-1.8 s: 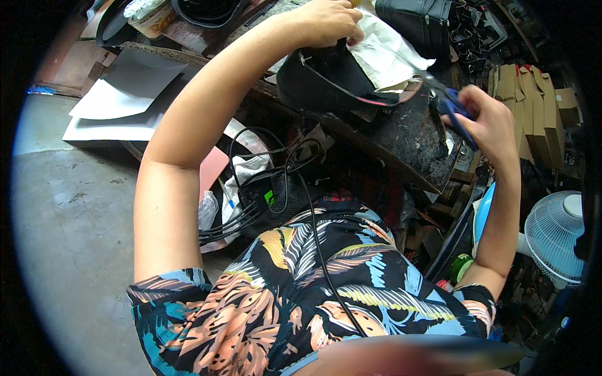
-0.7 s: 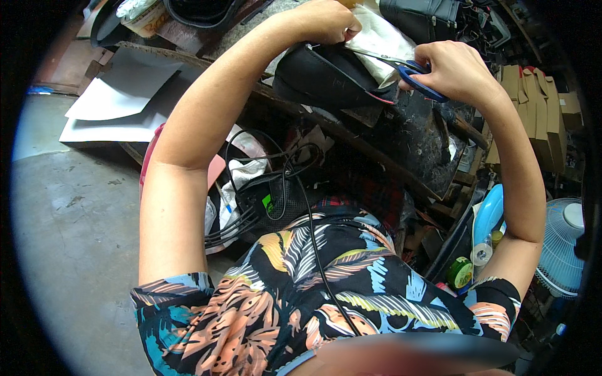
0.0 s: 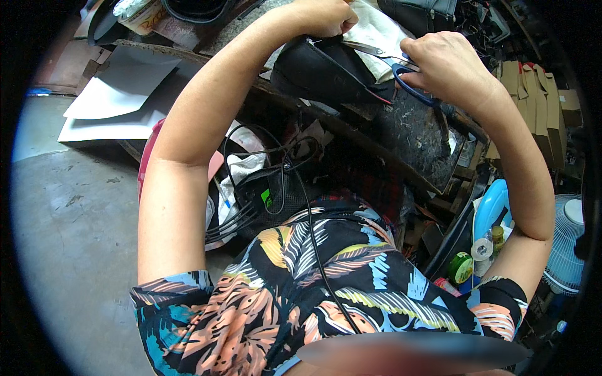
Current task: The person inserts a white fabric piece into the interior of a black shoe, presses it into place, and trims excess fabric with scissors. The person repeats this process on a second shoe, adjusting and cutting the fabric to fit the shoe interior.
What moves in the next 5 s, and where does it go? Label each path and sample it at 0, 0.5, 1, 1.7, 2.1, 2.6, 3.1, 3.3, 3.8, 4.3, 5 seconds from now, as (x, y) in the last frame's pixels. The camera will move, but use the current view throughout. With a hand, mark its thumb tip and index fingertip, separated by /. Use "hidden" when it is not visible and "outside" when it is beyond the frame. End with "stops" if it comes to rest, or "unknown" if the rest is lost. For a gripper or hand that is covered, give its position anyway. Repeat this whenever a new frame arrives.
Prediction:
blue-handled scissors: (391, 60) (396, 62) (392, 63) (456, 124) (426, 123) hidden hidden hidden hidden hidden hidden
black shoe upper: (325, 71) (322, 69) (322, 70) (324, 62) (309, 30) (324, 31) (333, 25) (335, 27) (340, 22) (337, 36) (335, 35)
white fabric piece: (374, 36) (375, 34) (374, 36) (383, 49) (379, 55) (386, 62) (395, 57) (397, 57) (400, 57) (391, 73) (388, 75)
left hand: (333, 30)/(336, 31) (331, 31)/(330, 30) (334, 27)/(329, 26) (284, 19)/(305, 12) (336, 68)/(336, 57) (338, 72)/(339, 39) (331, 62)/(328, 56) (337, 65)/(329, 51) (349, 59)/(345, 50) (316, 80)/(318, 74) (331, 73)/(333, 62)
right hand: (402, 74)/(416, 54) (394, 77)/(427, 73) (393, 73)/(418, 64) (447, 136)/(452, 143) (430, 150)/(441, 146) (360, 73)/(351, 49) (352, 87)/(347, 55) (362, 71)/(354, 58) (386, 55)/(370, 53) (367, 83)/(358, 73) (356, 110)/(346, 96)

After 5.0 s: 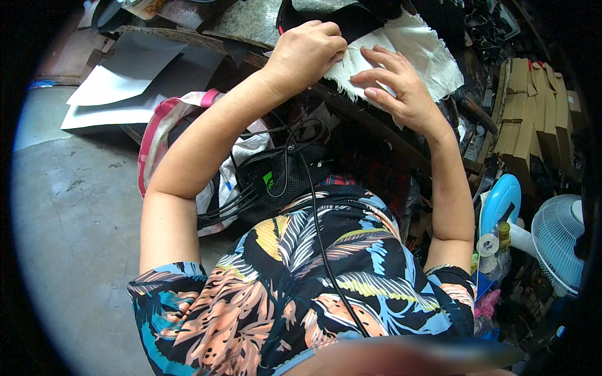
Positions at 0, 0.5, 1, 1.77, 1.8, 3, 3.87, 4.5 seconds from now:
blue-handled scissors: hidden (437, 128) (449, 135) (399, 99) (398, 97) (447, 136) stops
black shoe upper: (343, 16) (326, 21) (337, 15) (349, 15) (349, 15) (349, 20) (340, 21) (340, 18)
white fabric piece: (400, 58) (402, 73) (401, 67) (405, 65) (405, 65) (405, 58) (403, 63) (402, 58)
left hand: (339, 55)/(342, 43) (330, 59)/(354, 36) (338, 53)/(351, 39) (336, 42)/(343, 39) (336, 42)/(343, 38) (333, 44)/(334, 35) (319, 66)/(325, 57) (329, 57)/(332, 50)
right hand: (365, 94)/(355, 79) (437, 117)/(438, 110) (449, 153)/(456, 151) (407, 126)/(426, 111) (404, 124)/(422, 110) (370, 100)/(387, 75) (347, 75)/(347, 64) (346, 77)/(336, 53)

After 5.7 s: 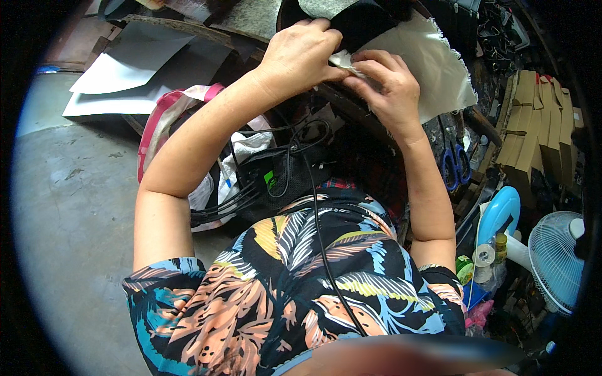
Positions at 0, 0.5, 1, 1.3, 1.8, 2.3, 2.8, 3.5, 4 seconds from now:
left hand: (340, 69)/(332, 43) (339, 53)/(329, 43) (344, 67)/(336, 48) (328, 66)/(332, 62) (339, 56)/(328, 43) (332, 44)/(322, 38) (337, 43)/(351, 35) (323, 63)/(331, 59) (329, 57)/(334, 39)
right hand: (349, 77)/(359, 63) (381, 58)/(375, 54) (382, 57)/(376, 52) (381, 58)/(376, 52) (373, 64)/(369, 56) (356, 78)/(357, 70) (352, 89)/(351, 72) (351, 79)/(345, 63) (347, 91)/(321, 78)

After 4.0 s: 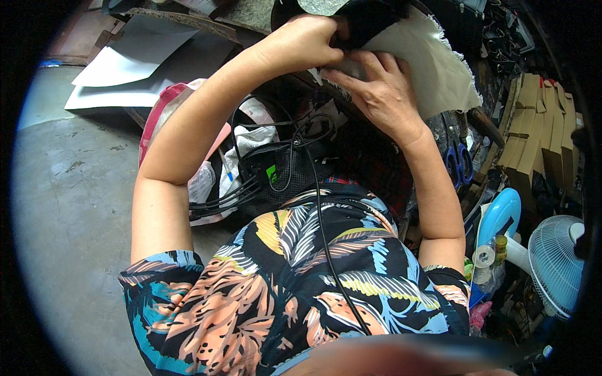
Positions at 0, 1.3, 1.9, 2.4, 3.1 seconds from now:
black shoe upper: (353, 19) (347, 23) (362, 21) (369, 27) (374, 25)
white fabric piece: (414, 62) (410, 67) (411, 82) (419, 82) (423, 84)
left hand: (335, 53)/(340, 36) (328, 60)/(345, 53) (354, 63)/(358, 54) (345, 77)/(365, 64) (358, 56)/(365, 42)
right hand: (352, 88)/(326, 74) (341, 108)/(329, 89) (470, 162)/(473, 159) (391, 56)/(379, 33) (386, 51)/(378, 41)

